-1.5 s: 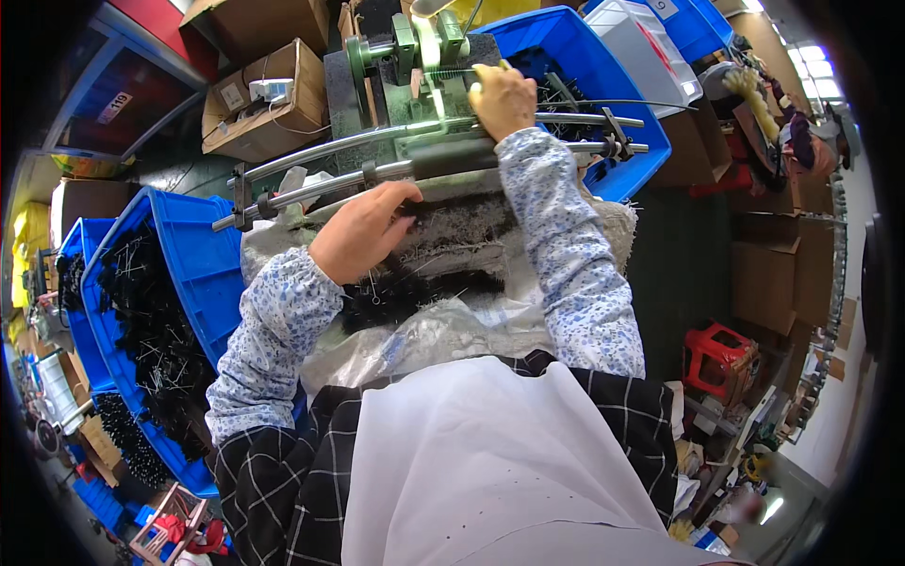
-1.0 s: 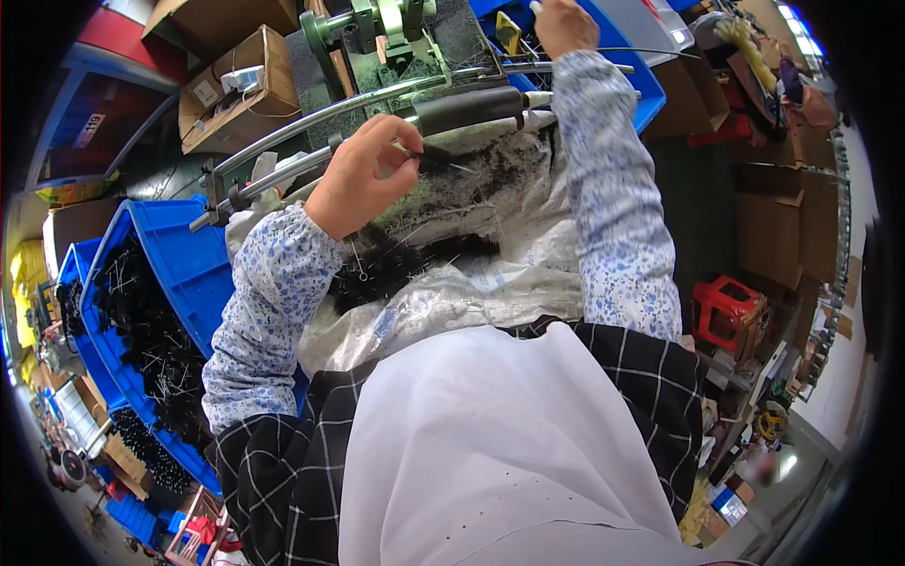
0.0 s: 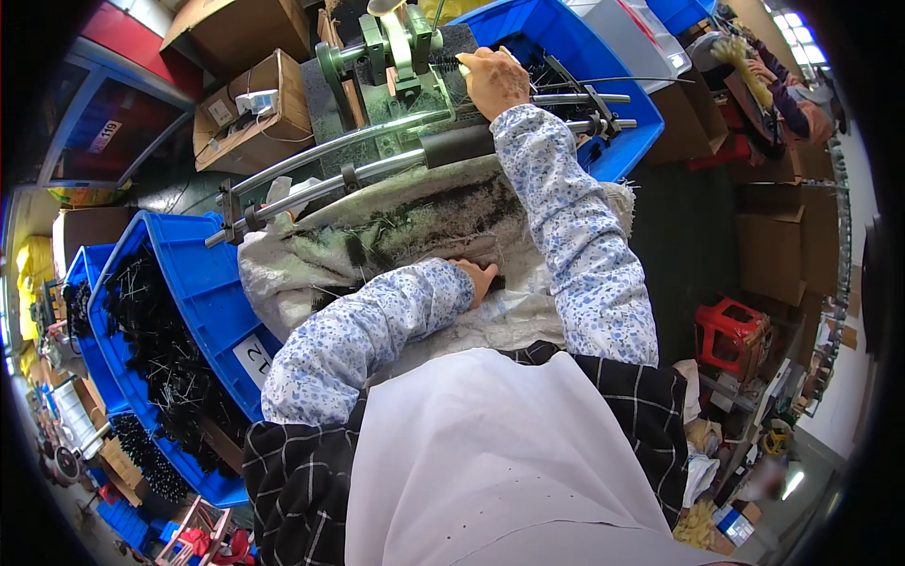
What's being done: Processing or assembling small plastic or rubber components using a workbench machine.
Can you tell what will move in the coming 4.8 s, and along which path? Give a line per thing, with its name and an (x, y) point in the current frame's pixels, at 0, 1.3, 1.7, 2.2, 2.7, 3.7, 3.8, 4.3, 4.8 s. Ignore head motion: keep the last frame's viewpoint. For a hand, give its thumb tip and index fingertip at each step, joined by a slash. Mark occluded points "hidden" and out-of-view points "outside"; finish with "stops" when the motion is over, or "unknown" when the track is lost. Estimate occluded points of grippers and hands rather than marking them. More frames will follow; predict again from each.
sliding carriage with black grip: (461, 144) (394, 162) (468, 143) (468, 143) (468, 143) (468, 143) (468, 143) (466, 142) (393, 163)
black wire-stem brush: (444, 65) (397, 79) (456, 66) hidden hidden hidden hidden hidden hidden
black wire-stem brush: hidden (400, 245) (391, 226) (427, 186) (409, 125) (438, 63) (439, 63) (454, 60) (395, 74)
left hand: (473, 305)/(485, 275) (400, 260)/(399, 233) (398, 253)/(402, 225) (430, 214)/(418, 166) (402, 221)/(383, 163) (394, 235)/(393, 203) (398, 233)/(399, 199) (400, 239)/(408, 206) (402, 226)/(407, 197)
right hand: (469, 66)/(462, 61) (420, 82)/(424, 74) (488, 59)/(486, 53) (474, 129)/(472, 114) (434, 132)/(426, 117) (464, 70)/(454, 63) (463, 69)/(453, 62) (475, 73)/(479, 50) (422, 81)/(424, 74)

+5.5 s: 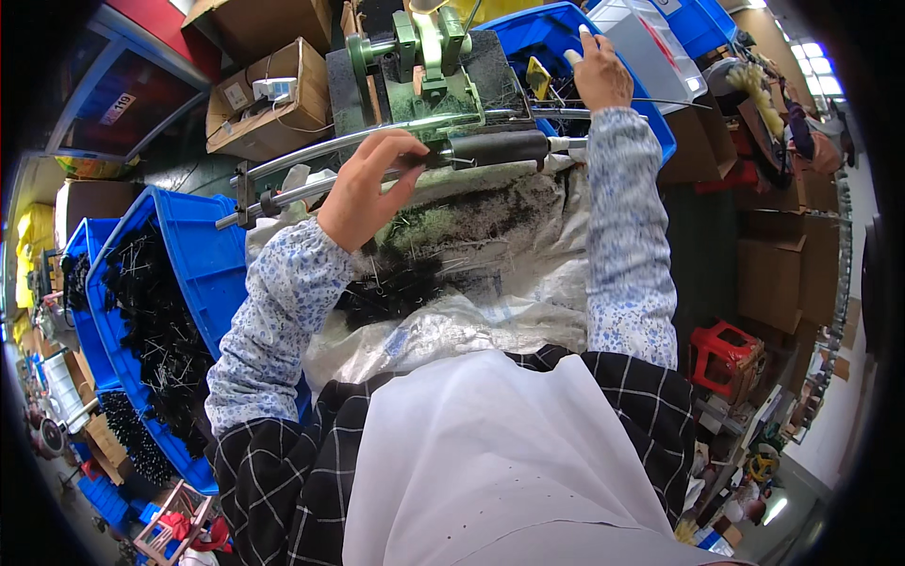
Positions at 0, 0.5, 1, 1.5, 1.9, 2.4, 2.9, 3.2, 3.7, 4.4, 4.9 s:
sliding carriage with black grip: (498, 147) (498, 147) (498, 147) (464, 151) (446, 153) (480, 149) (480, 149) (480, 149) (480, 149) (428, 159) (503, 147)
black wire-stem brush: (413, 160) (478, 71) (464, 63) (455, 67) (441, 69) hidden hidden hidden hidden hidden hidden
black wire-stem brush: hidden hidden hidden (379, 230) (372, 196) (425, 162) (471, 74) (460, 67) (453, 62) (424, 73) (479, 67)
black wire-stem brush: hidden hidden hidden hidden hidden hidden hidden hidden (428, 247) (425, 244) (417, 232)
left hand: (420, 175)/(426, 151) (392, 233)/(384, 201) (377, 239)/(355, 210) (380, 241)/(370, 222) (376, 208)/(374, 186) (415, 182)/(415, 160) (429, 232)/(431, 189) (419, 279)/(427, 254) (417, 250)/(424, 235) (411, 258)/(425, 236) (405, 238)/(415, 216)
right hand: (562, 53)/(566, 38) (501, 78)/(494, 70) (491, 69)/(477, 60) (481, 85)/(484, 65) (467, 83)/(470, 68) (546, 50)/(547, 40) (489, 86)/(482, 75) (481, 74)/(475, 66) (474, 74)/(470, 57) (449, 82)/(453, 77) (523, 58)/(516, 54)

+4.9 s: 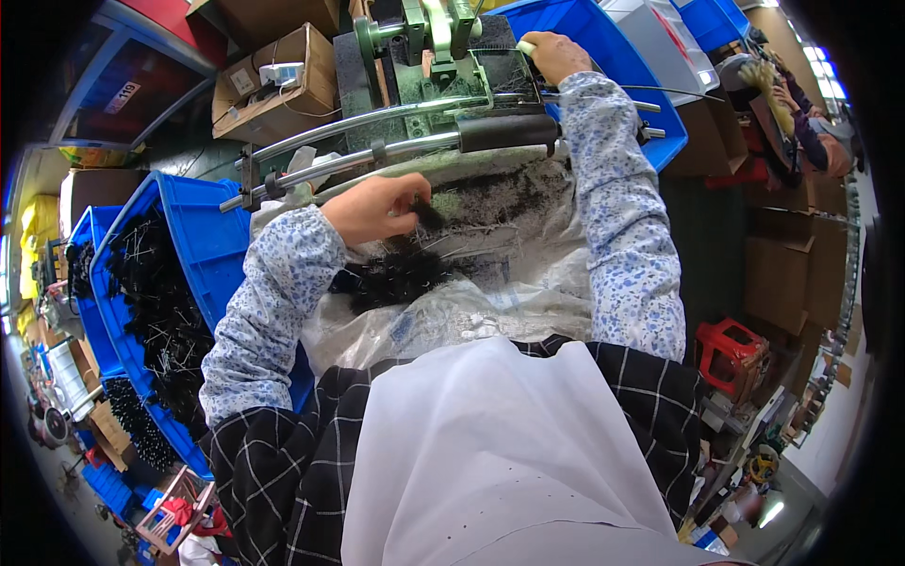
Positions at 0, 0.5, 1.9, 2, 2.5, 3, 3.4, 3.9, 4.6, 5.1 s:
sliding carriage with black grip: (506, 133) (506, 133) (495, 133) (477, 135) (486, 135) (493, 134) (493, 134) (493, 134) (470, 137) (492, 136)
black wire-stem brush: (427, 215) (442, 128) (488, 52) (470, 52) (480, 51) hidden hidden hidden hidden hidden
black wire-stem brush: hidden hidden (405, 197) (407, 196) (406, 189) (437, 160) (481, 67) (473, 51) (461, 53) (483, 55)
black wire-stem brush: hidden hidden hidden hidden hidden hidden hidden (414, 232) (419, 200) (415, 192)
left hand: (414, 221)/(425, 199) (434, 164)/(424, 127) (405, 212)/(413, 188) (408, 212)/(415, 187) (391, 194)/(399, 178) (418, 174)/(427, 158) (414, 204)/(418, 180) (399, 245)/(416, 217) (410, 213)/(425, 190) (400, 201)/(418, 184)
right hand: (538, 45)/(532, 42) (470, 128)/(462, 109) (509, 70)/(516, 49) (495, 69)/(499, 49) (501, 66)/(504, 48) (562, 51)/(565, 34) (496, 86)/(489, 74) (495, 59)/(487, 49) (488, 69)/(493, 51) (508, 64)/(511, 53)

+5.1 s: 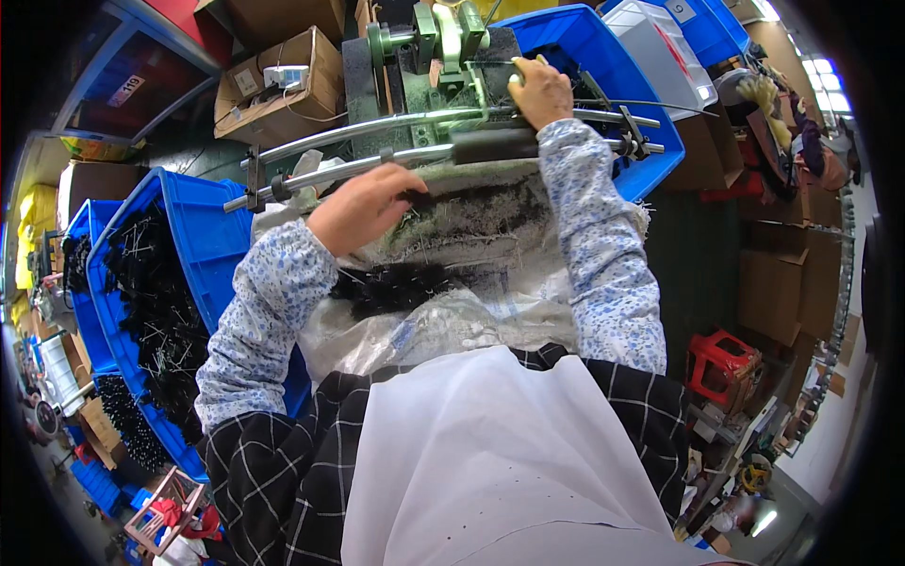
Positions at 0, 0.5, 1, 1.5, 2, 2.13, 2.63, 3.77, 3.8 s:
sliding carriage with black grip: (495, 146) (497, 144) (497, 144) (497, 144) (478, 144) (445, 147) (505, 142) stops
black wire-stem brush: (419, 200) (440, 158) (484, 63) (473, 60) (474, 60) (448, 62) (495, 59) hidden hidden
black wire-stem brush: hidden hidden hidden hidden (423, 241) (426, 238) (419, 207) (483, 63) (481, 63)
left hand: (404, 207)/(422, 191) (437, 179)/(445, 159) (423, 269)/(431, 238) (431, 293)/(443, 270) (426, 257)/(433, 236) (429, 256)/(435, 235) (411, 221)/(422, 206) (401, 273)/(409, 251) (400, 271)/(408, 250)
right hand: (512, 74)/(515, 63) (558, 75)/(557, 58) (507, 70)/(499, 60) (497, 67)/(486, 58) (495, 78)/(501, 62) (470, 76)/(475, 69) (527, 65)/(526, 59) (502, 71)/(497, 58) (503, 72)/(498, 59)

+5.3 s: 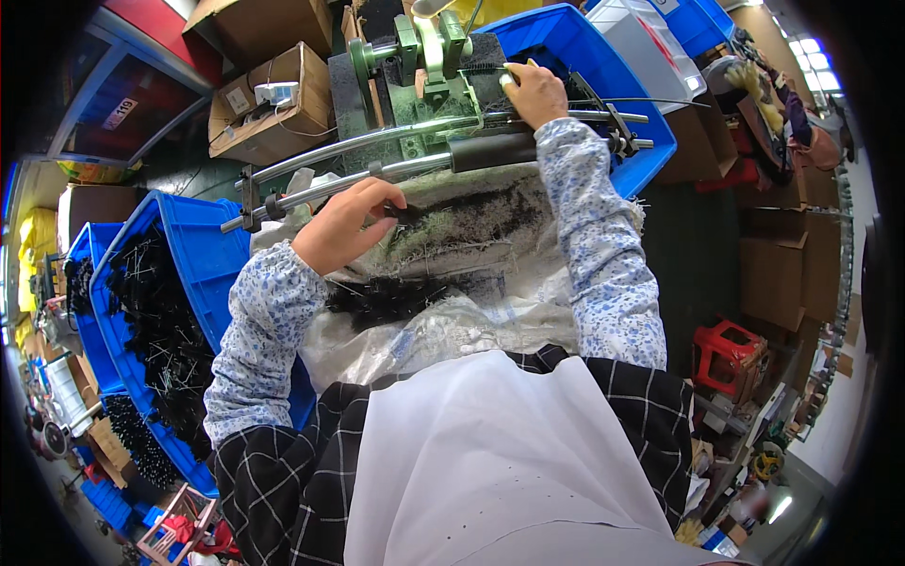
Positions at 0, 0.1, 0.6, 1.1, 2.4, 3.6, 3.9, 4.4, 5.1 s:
sliding carriage with black grip: (495, 150) (495, 150) (495, 150) (495, 150) (436, 161) (490, 151) (490, 151) (490, 151) (463, 156)
black wire-stem brush: (403, 214) (412, 210) (427, 170) (467, 67) (436, 76) hidden hidden hidden hidden
black wire-stem brush: hidden hidden hidden hidden (409, 228) (477, 75) (474, 72) (478, 71) (457, 73)
left hand: (390, 227)/(400, 205) (397, 220)/(405, 200) (422, 188)/(423, 168) (385, 293)/(384, 265) (403, 245)/(410, 221) (385, 307)/(396, 281) (382, 304)/(390, 287) (374, 277)/(386, 267) (376, 234)/(378, 219)
right hand: (506, 80)/(508, 67) (516, 69)/(513, 62) (446, 168)/(438, 155) (496, 76)/(482, 64) (460, 84)/(464, 75) (500, 81)/(496, 75) (496, 77)/(490, 69) (494, 80)/(502, 58) (480, 86)/(483, 74)

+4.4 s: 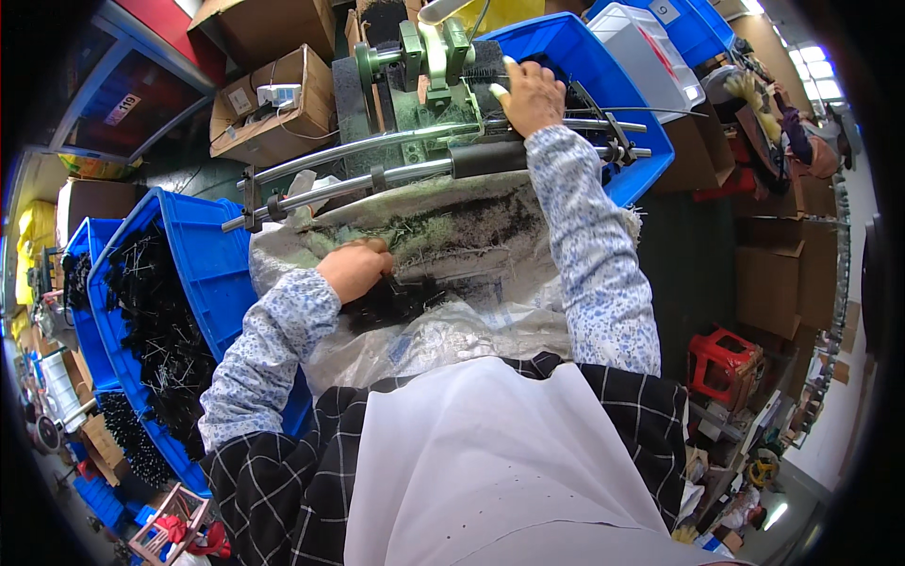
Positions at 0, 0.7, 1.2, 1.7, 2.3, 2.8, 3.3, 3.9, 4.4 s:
sliding carriage with black grip: (492, 158) (464, 162) (488, 157) (488, 157) (488, 157) (484, 159) (434, 166) (483, 159) (483, 159)
black wire-stem brush: (481, 78) (459, 79) hidden hidden hidden hidden hidden hidden hidden
black wire-stem brush: hidden (383, 227) (409, 223) (410, 192) (470, 77) (477, 77) (434, 82) hidden hidden
black wire-stem brush: hidden hidden hidden hidden hidden (391, 234) (387, 220) (404, 204) (480, 95)
left hand: (373, 280)/(385, 270) (376, 237)/(379, 222) (398, 220)/(403, 213) (390, 197)/(387, 183) (376, 284)/(389, 265) (395, 252)/(401, 228) (388, 237)/(397, 216) (405, 217)/(408, 195) (419, 247)/(419, 212)
right hand: (496, 87)/(505, 65) (482, 92)/(485, 81) (556, 60)/(559, 48) (424, 209)/(413, 186) (493, 85)/(486, 75) (498, 93)/(506, 72) (461, 93)/(465, 84) (547, 62)/(547, 52) (490, 111)/(485, 102)

